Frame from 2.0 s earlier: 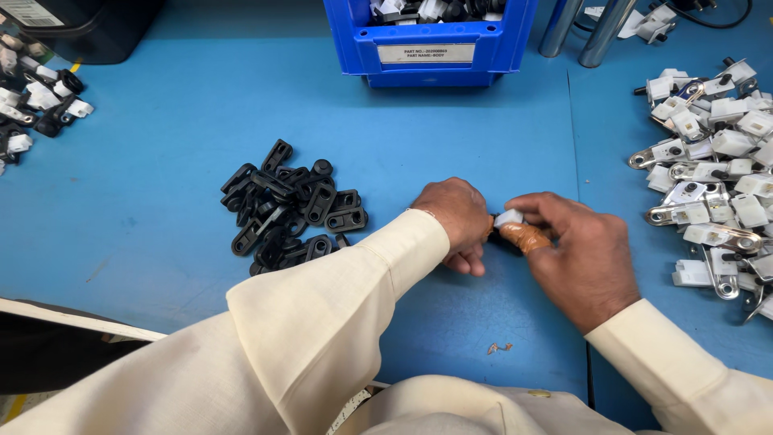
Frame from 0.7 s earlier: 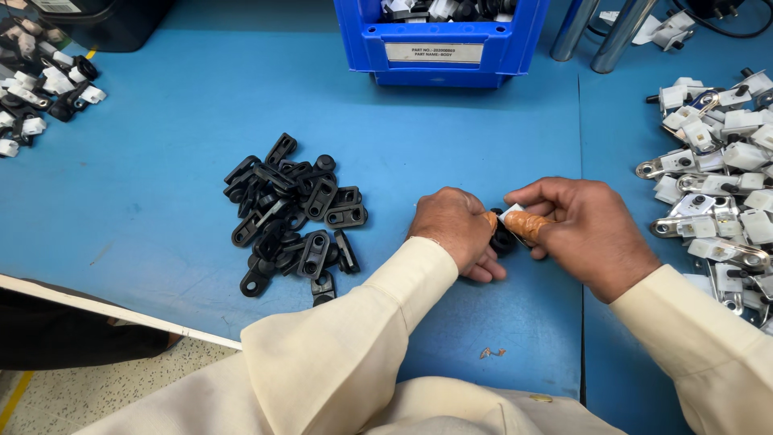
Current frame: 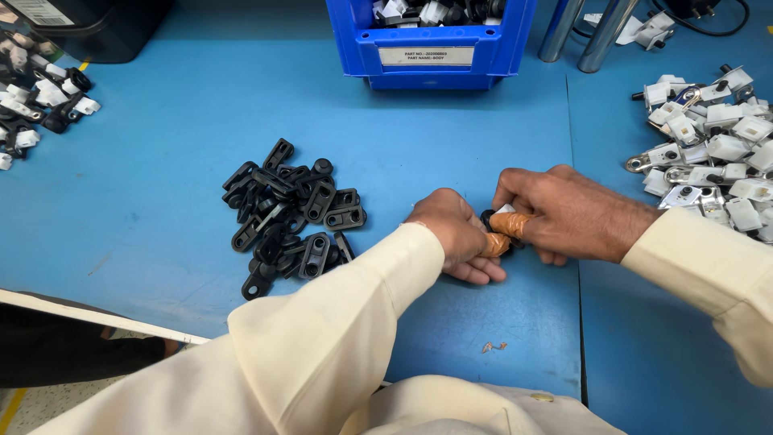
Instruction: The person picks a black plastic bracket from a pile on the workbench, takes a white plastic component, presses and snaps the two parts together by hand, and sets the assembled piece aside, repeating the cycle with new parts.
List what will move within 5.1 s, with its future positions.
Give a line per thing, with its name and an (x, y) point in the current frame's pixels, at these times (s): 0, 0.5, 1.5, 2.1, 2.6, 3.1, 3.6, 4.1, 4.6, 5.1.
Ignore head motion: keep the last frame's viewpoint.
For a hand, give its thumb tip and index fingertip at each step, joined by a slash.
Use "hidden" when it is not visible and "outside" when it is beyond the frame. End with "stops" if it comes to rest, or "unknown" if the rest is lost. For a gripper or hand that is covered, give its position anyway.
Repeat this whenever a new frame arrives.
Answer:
black plastic bracket: (495, 230) (495, 226) (497, 224) (484, 214) (490, 218) (492, 211) (495, 212) (510, 222) (518, 218) (519, 209)
white plastic component with metal tab: (504, 211) (501, 225) (501, 213) (485, 207) (485, 211) (483, 203) (489, 206) (516, 222) (517, 219) (521, 208)
left hand: (493, 241)/(490, 242) (499, 240)/(493, 243) (493, 241)/(495, 207) (491, 226)/(479, 200) (496, 223)/(478, 204) (496, 219)/(476, 199) (507, 225)/(477, 208) (504, 223)/(505, 212) (499, 227)/(506, 223) (514, 228)/(510, 222)
right hand: (502, 219)/(510, 217) (513, 214)/(504, 218) (520, 220)/(512, 231) (513, 220)/(501, 225) (524, 240)/(502, 216) (537, 226)/(516, 223) (527, 219)/(521, 227) (536, 216)/(524, 223) (545, 196)/(530, 225) (554, 194)/(531, 206)

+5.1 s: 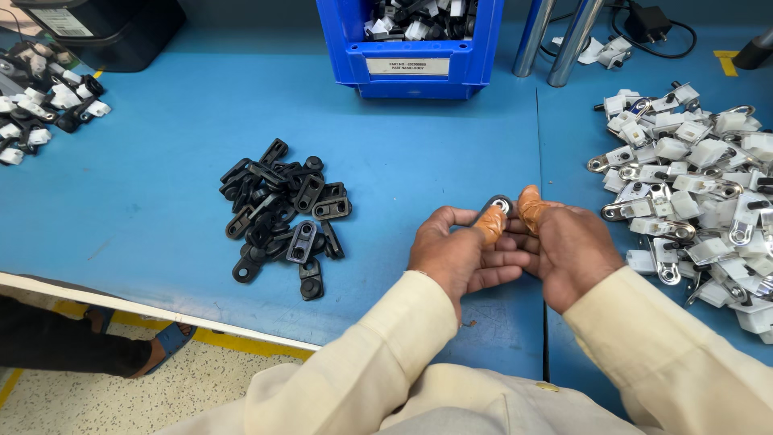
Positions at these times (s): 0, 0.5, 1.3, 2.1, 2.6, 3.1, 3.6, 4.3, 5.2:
black plastic bracket: (496, 209) (495, 198) (496, 198) (488, 197) (483, 197) (479, 218) (478, 212) hidden hidden
white plastic component with metal tab: (499, 208) (496, 197) (496, 198) (496, 215) (487, 203) (478, 217) (480, 210) hidden hidden
black plastic bracket: (274, 152) (274, 152) (274, 152) (274, 152) (274, 152) (274, 152) (274, 152) (274, 152) (376, 152)
left hand: (491, 224)/(488, 221) (482, 221)/(489, 212) (479, 220)/(488, 211) (487, 205)/(480, 219) (463, 223)/(481, 214) (460, 215)/(474, 227) (473, 235)/(463, 211) (319, 176)/(319, 166) (381, 168)/(381, 152)
right hand: (529, 196)/(508, 207) (533, 223)/(513, 208) (510, 212)/(495, 210) (508, 206)/(504, 200) (507, 211)/(501, 210) (503, 235)/(500, 210) (502, 201)/(495, 200) (473, 133)/(471, 127) (604, 100)/(630, 83)

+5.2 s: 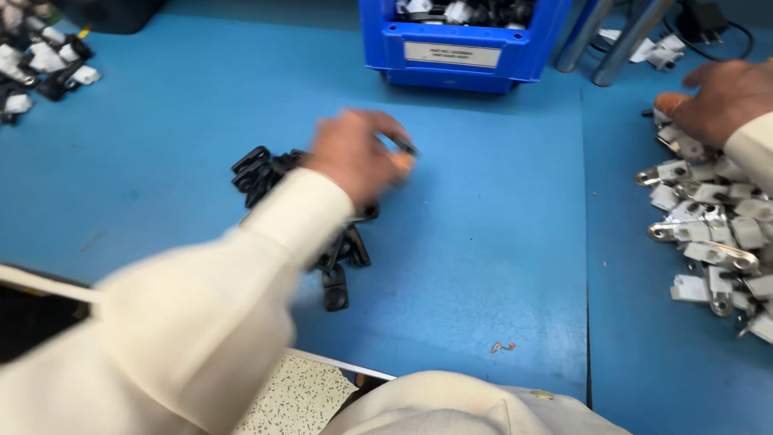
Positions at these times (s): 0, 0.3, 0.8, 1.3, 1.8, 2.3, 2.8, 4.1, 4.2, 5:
black plastic bracket: (403, 147) (444, 229) (483, 256) (515, 243) (522, 258) (524, 265) (520, 260) (511, 248) (513, 249) (515, 264)
white plastic component with metal tab: (664, 115) (612, 124) (553, 157) (548, 227) (549, 229) (534, 236) (527, 240) (524, 240) (525, 237) (526, 233)
left hand: (403, 163)/(403, 145) (451, 218)/(440, 209) (467, 242)/(457, 235) (496, 232)/(483, 227) (503, 233)/(488, 241) (493, 245)/(482, 258) (485, 237)/(493, 250) (499, 268)/(489, 269) (493, 258)/(487, 257) (490, 262)/(497, 256)
right hand: (638, 103)/(667, 86) (605, 139)/(620, 105) (538, 170)/(547, 143) (540, 242)/(551, 214) (544, 243)/(548, 217) (523, 242)/(534, 218) (523, 254)/(522, 224) (531, 258)/(516, 230) (533, 256)/(515, 230) (517, 241)/(515, 225)

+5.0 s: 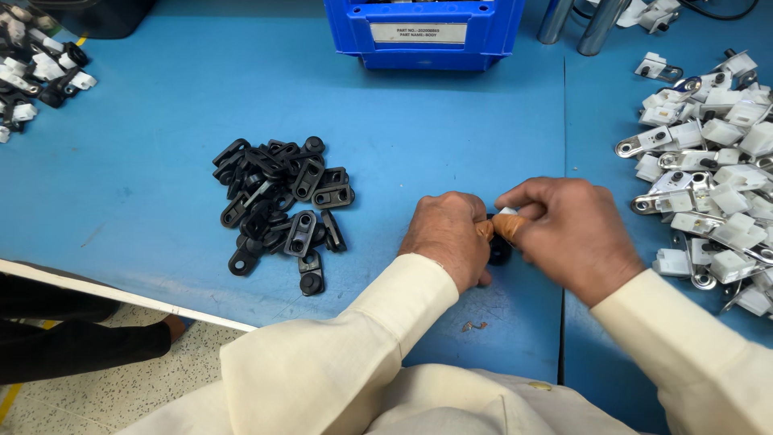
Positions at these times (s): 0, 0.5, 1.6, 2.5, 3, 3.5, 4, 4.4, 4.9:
black plastic bracket: (498, 244) (497, 239) (480, 218) (475, 233) (469, 219) (501, 225) (507, 224) (509, 223) (529, 227)
white plastic component with metal tab: (507, 213) (509, 216) (478, 208) (475, 228) (464, 214) (498, 221) (503, 219) (510, 221) (526, 229)
left hand: (478, 245)/(487, 238) (480, 250)/(485, 248) (480, 237)/(465, 206) (482, 253)/(474, 249) (456, 246)/(466, 234) (491, 248)/(488, 238) (492, 249)/(500, 240) (510, 251)/(490, 236) (505, 230)/(511, 228)
right hand: (508, 223)/(507, 206) (501, 223)/(508, 228) (502, 217)/(498, 227) (499, 228)/(496, 231) (503, 234)/(488, 226) (529, 230)/(518, 226) (537, 223)/(521, 229) (532, 229)/(525, 234) (565, 209)/(548, 224)

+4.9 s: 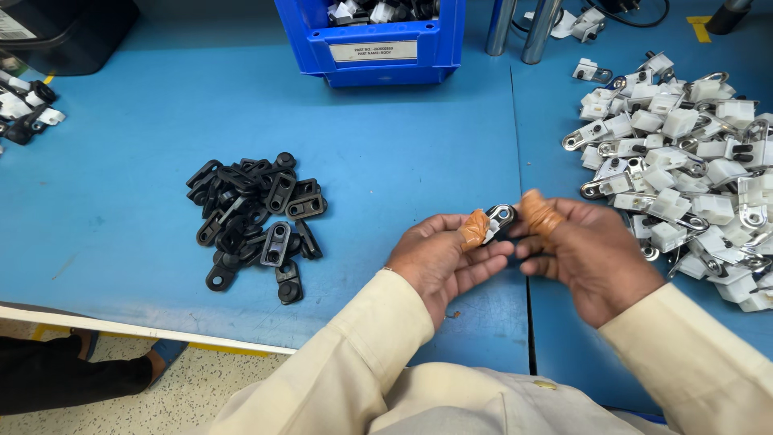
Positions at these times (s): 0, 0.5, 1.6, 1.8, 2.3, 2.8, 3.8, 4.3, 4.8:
left hand: (475, 227)/(480, 225) (492, 232)/(502, 233) (490, 243)/(500, 227) (484, 245)/(489, 223) (478, 251)/(486, 244) (485, 248)/(485, 242) (490, 232)/(480, 221) (489, 224)/(484, 219) (504, 230)/(481, 198)
right hand: (528, 202)/(515, 218) (522, 221)/(514, 216) (524, 219)/(517, 219) (524, 220)/(514, 220) (516, 218)/(507, 230) (510, 202)/(501, 217) (518, 196)/(508, 210) (520, 213)/(506, 196) (528, 202)/(512, 201)

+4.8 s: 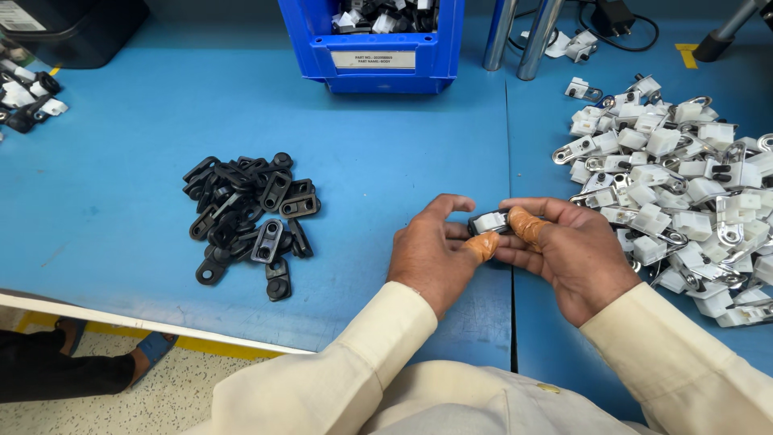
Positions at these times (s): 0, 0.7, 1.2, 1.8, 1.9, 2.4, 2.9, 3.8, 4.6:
black plastic bracket: (488, 225) (469, 220) (441, 254) hidden hidden hidden hidden hidden hidden
white plastic component with metal tab: (489, 222) (467, 216) (440, 247) hidden hidden hidden hidden hidden hidden
black plastic bracket: hidden hidden hidden hidden hidden (299, 164) (431, 189) (431, 199) (450, 229)
white plastic component with metal tab: hidden hidden hidden hidden hidden hidden (609, 133) (493, 180) (483, 199)
left hand: (494, 239)/(473, 207) (470, 243)/(447, 200) (432, 261)/(426, 237) (213, 159)/(211, 154) (211, 133)/(208, 131) (313, 166)/(313, 142) (418, 174)/(432, 154) (429, 195)/(425, 169) (441, 224)/(432, 218)
right hand: (518, 213)/(503, 211) (500, 223)/(487, 208) (460, 236)/(452, 243) (449, 251)/(436, 240) (458, 275)/(446, 261) (454, 280)/(444, 255) (596, 143)/(617, 124) (497, 205)/(493, 164) (485, 210)/(483, 184)

